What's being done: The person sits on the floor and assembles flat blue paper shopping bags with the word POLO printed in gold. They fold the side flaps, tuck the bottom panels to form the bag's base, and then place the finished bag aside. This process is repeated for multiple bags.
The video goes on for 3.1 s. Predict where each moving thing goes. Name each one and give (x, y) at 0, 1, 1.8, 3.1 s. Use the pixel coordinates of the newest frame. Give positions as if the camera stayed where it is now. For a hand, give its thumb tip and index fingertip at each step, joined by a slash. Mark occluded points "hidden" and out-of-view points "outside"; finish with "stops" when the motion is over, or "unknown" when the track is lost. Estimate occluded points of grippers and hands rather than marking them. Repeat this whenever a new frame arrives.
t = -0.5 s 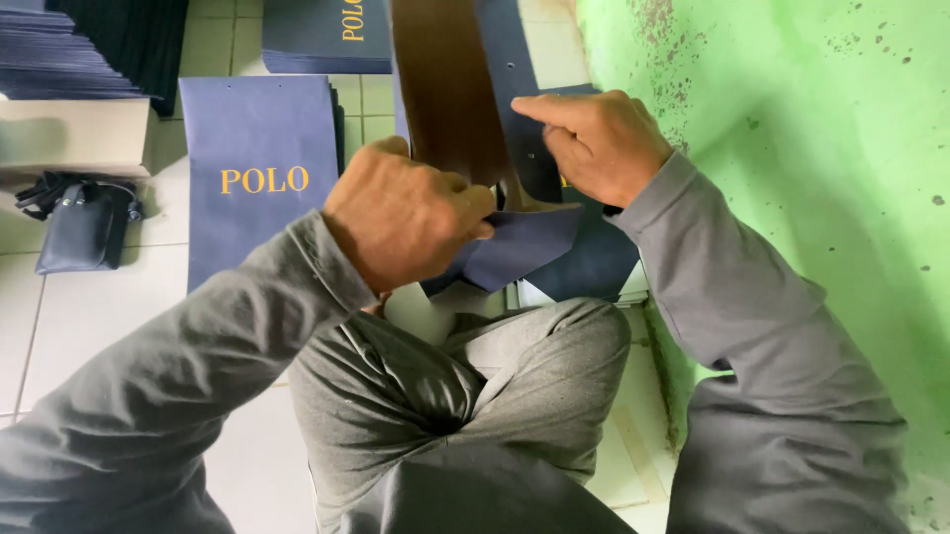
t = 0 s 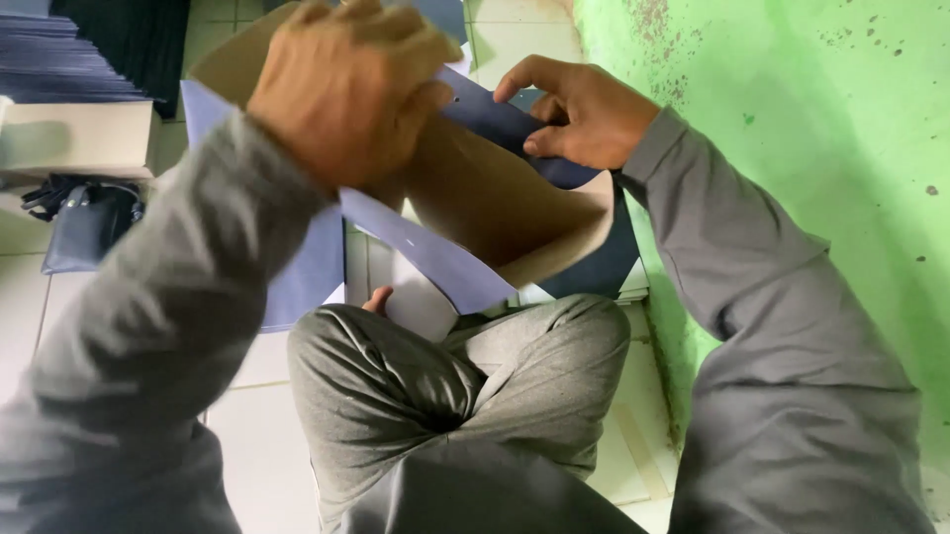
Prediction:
blue POLO paper shopping bag: (423, 185) (403, 188) (419, 165) (406, 174)
left hand: (435, 93)/(441, 59) (295, 113)/(292, 103) (266, 121)/(280, 110) (298, 276)/(310, 233)
right hand: (538, 150)/(506, 104) (501, 265)/(537, 196) (569, 146)/(574, 144) (557, 132)/(563, 127)

